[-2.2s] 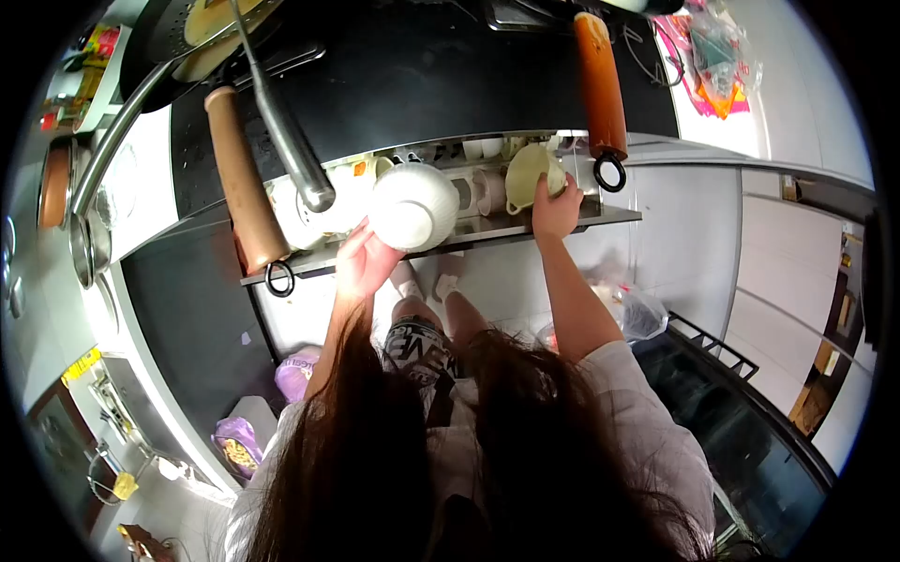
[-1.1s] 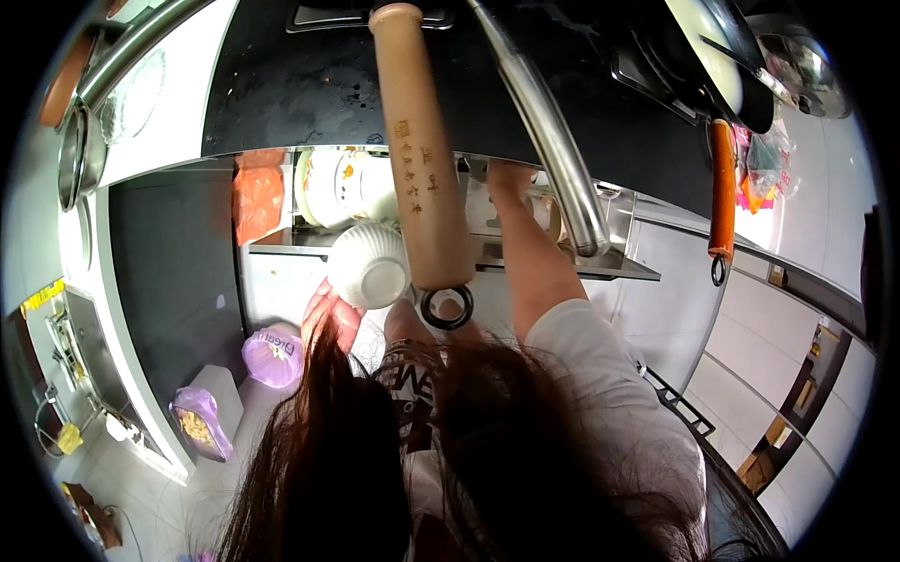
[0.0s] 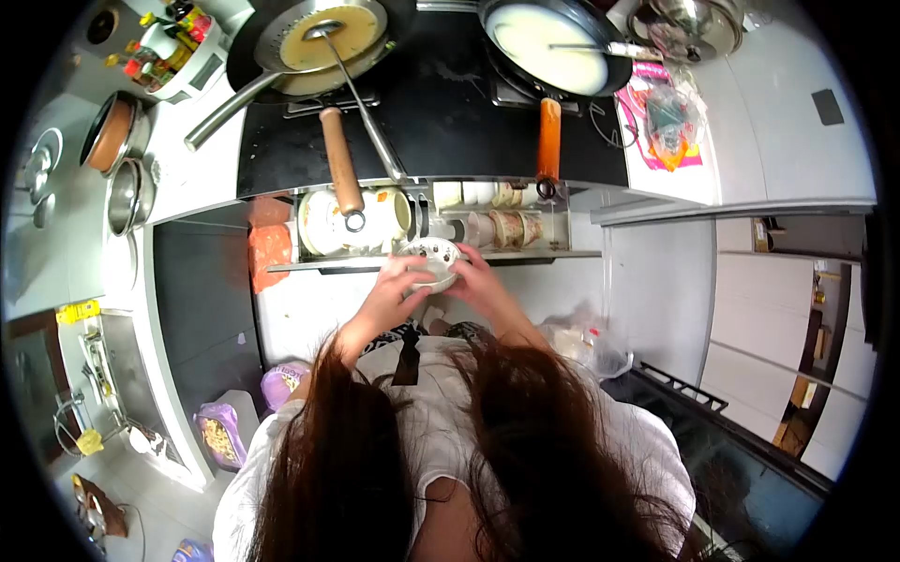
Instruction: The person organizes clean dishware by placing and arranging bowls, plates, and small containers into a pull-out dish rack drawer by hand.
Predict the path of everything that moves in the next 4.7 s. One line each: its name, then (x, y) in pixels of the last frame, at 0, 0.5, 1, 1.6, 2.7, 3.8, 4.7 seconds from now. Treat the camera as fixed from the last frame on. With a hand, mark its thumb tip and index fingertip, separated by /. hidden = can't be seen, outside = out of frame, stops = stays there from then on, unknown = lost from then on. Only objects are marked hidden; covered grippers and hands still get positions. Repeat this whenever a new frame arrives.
white ribbed patterned bowl: (432, 263) (283, 233) (224, 139) (214, 127) stops
clear glass dish: (176, 158) (176, 158) (172, 163) (160, 167) (168, 219) (435, 204) hidden
left hand: (424, 292)/(430, 273) (269, 259)/(270, 246) (163, 181)/(174, 187) (155, 200)/(162, 199) (169, 227)/(175, 221) (426, 220)/(431, 218) (408, 200)/(413, 202)
right hand: (454, 266)/(454, 246) (293, 238)/(294, 218) (216, 145)/(228, 132) (189, 145)/(216, 140) (190, 222)/(179, 198) (435, 219)/(452, 208) (411, 231)/(419, 197)

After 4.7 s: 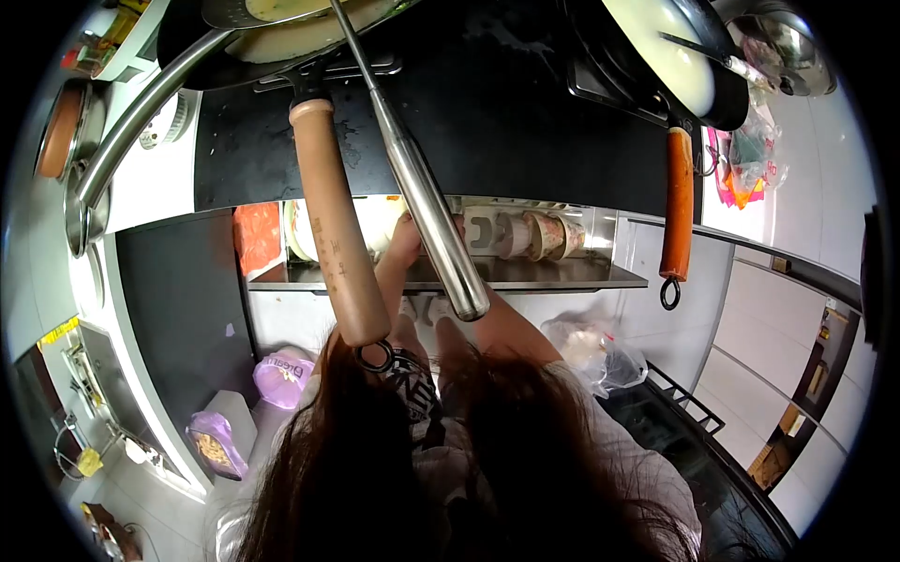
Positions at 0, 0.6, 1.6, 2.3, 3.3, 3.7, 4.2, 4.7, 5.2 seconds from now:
left hand: (431, 208)/(438, 210) (422, 224)/(416, 221) (424, 216)/(408, 214) (416, 218)/(415, 217) (300, 332)/(300, 302) (220, 485)/(211, 453) (200, 535)/(191, 517) (156, 510)/(155, 500) (132, 458)/(141, 469)
right hand: (430, 242)/(444, 199) (430, 238)/(441, 205) (495, 265)/(500, 269) (495, 266)/(498, 268) (316, 338)/(305, 307) (221, 467)/(207, 442) (172, 507)/(164, 485) (136, 472)/(129, 461) (133, 451)/(119, 441)

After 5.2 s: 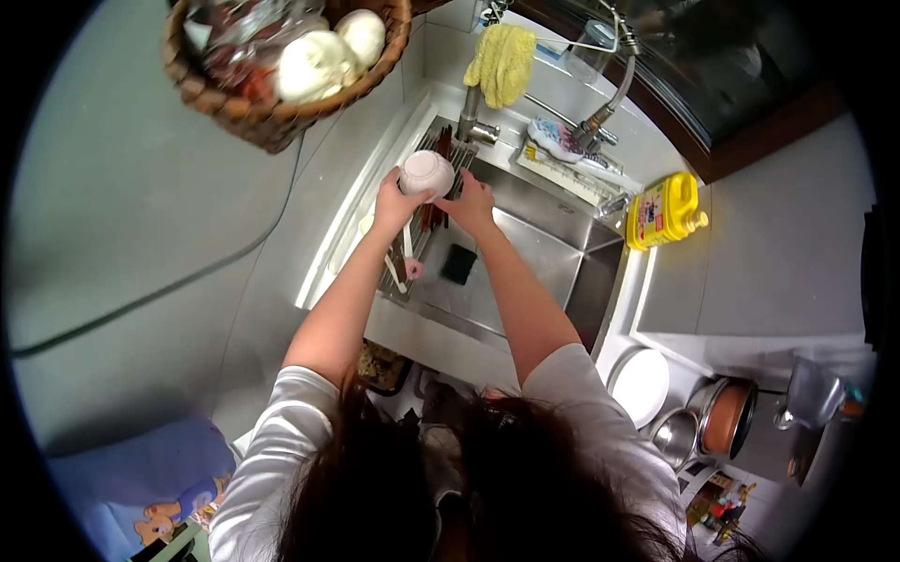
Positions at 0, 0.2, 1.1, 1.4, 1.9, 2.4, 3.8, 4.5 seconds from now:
small pink bowl: (426, 174) (426, 172) (490, 347) (492, 519) outside outside outside hidden
left hand: (429, 192)/(394, 168) (437, 184)/(405, 164) (466, 350)/(488, 333) (492, 522)/(503, 521) outside outside outside outside/(405, 561)
right hand: (437, 203)/(466, 170) (426, 196)/(455, 165) (466, 412)/(500, 375) (503, 556)/(519, 546) outside outside outside outside

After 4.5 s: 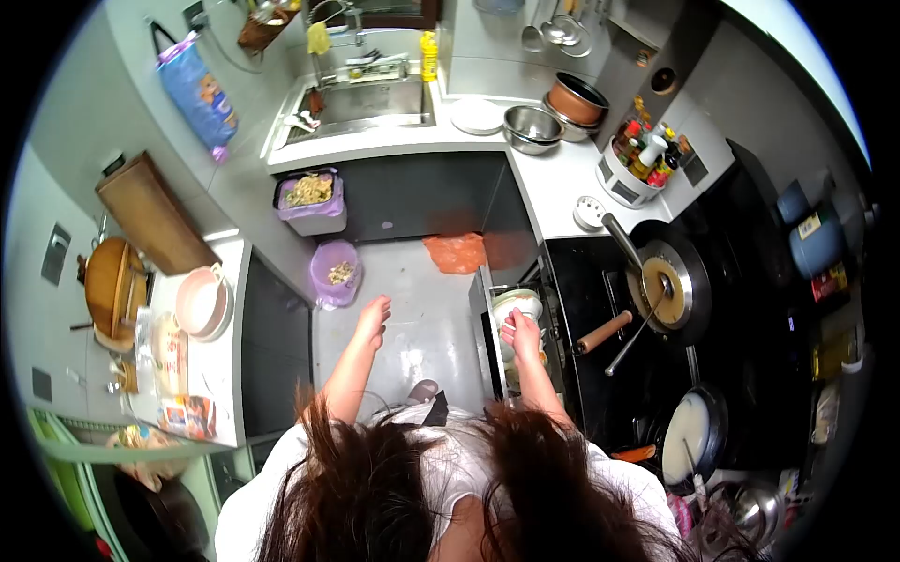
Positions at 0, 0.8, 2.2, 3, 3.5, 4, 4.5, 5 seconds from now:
left hand: (388, 297)/(386, 296) (276, 370)/(277, 363) (478, 392)/(477, 396) (503, 436)/(525, 427) (475, 287)/(495, 273) (492, 400)/(516, 391) (498, 443)/(521, 445) (487, 415)/(513, 400)
right hand: (516, 309)/(509, 315) (448, 309)/(441, 316) (505, 461)/(498, 462) (506, 467)/(500, 463) (509, 463)/(505, 461) (519, 467)/(511, 463) (499, 471)/(519, 464) (502, 518)/(531, 520)

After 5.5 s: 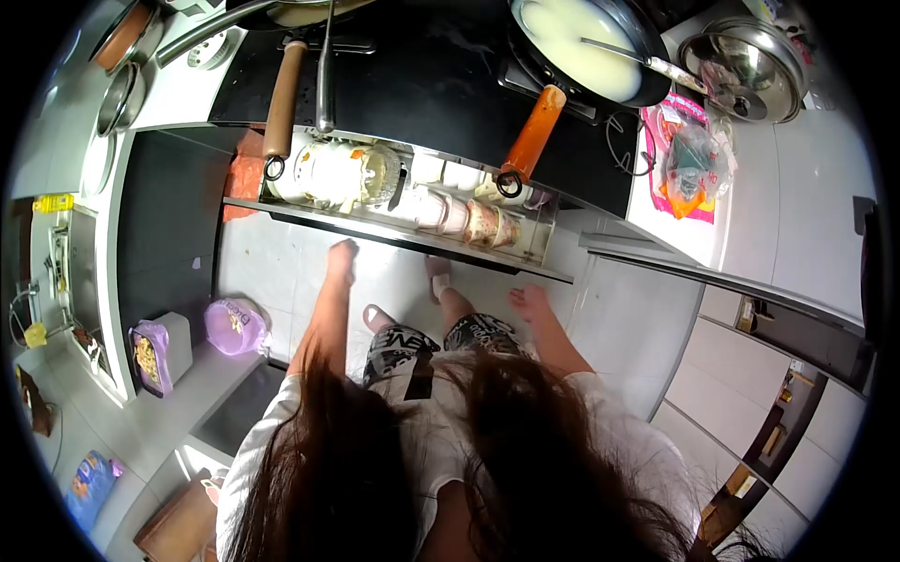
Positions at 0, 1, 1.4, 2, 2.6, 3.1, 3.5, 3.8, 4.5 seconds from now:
pull-out dish rack drawer: (401, 214) (429, 170) (432, 164) (379, 153) stops
pull-out drawer with stacked dishes: hidden hidden hidden (389, 178) (396, 176) (391, 192) (383, 213) stops
left hand: (352, 242)/(355, 240) (391, 170)/(387, 168) (395, 156)/(391, 152) (377, 236)/(382, 230) (355, 267)/(361, 261) (372, 226)/(378, 219) (373, 254)/(378, 246) (366, 263)/(371, 254) (269, 401)/(268, 387)
right hand: (521, 285)/(516, 287) (515, 187)/(507, 193) (523, 177)/(512, 178) (453, 196)/(451, 198) (436, 185)/(433, 181) (429, 200)/(425, 192) (420, 237)/(416, 232) (416, 246)/(413, 247) (263, 383)/(264, 378)

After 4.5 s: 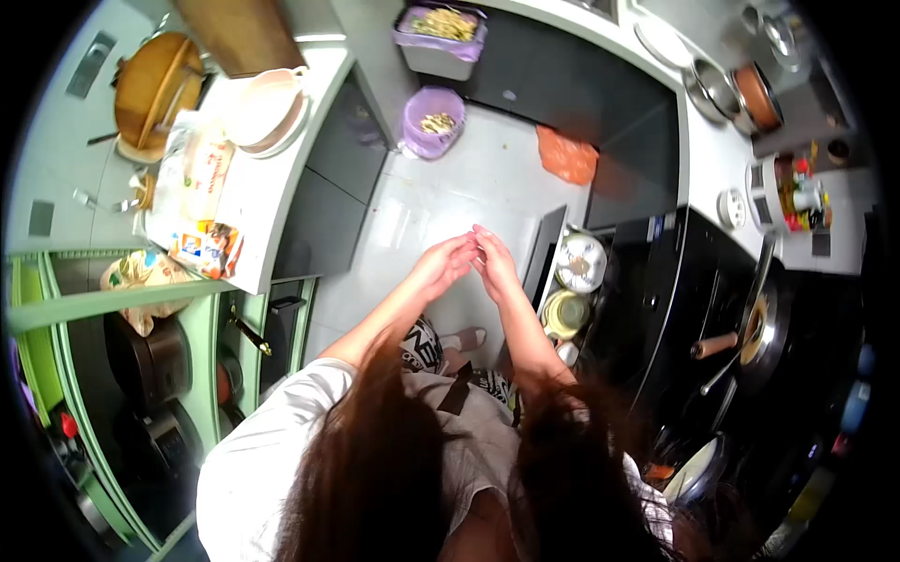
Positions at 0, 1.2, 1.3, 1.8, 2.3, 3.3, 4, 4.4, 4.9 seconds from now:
pink two-handled dish: (267, 108) (304, 65) (365, 70) (571, 229) (568, 235) (586, 260) (581, 261) (589, 254) (589, 254)
gray-beige ladle: (575, 270) (575, 270) (575, 270) (575, 270) (575, 281) (573, 307) (573, 292) (581, 258) (568, 207)
left hand: (459, 239)/(470, 237) (259, 87)/(251, 78) (315, 80)/(307, 66) (559, 205)/(557, 199) (574, 209)/(569, 207) (581, 243)/(580, 238) (571, 248)/(568, 243) (592, 243)/(593, 237) (582, 194)/(579, 197)
right hand: (481, 236)/(474, 228) (339, 75)/(368, 60) (400, 90)/(431, 80) (573, 262)/(585, 270) (568, 265)/(563, 267) (566, 307)/(557, 312) (563, 294)/(552, 299) (573, 269)/(562, 275) (574, 229)/(565, 238)

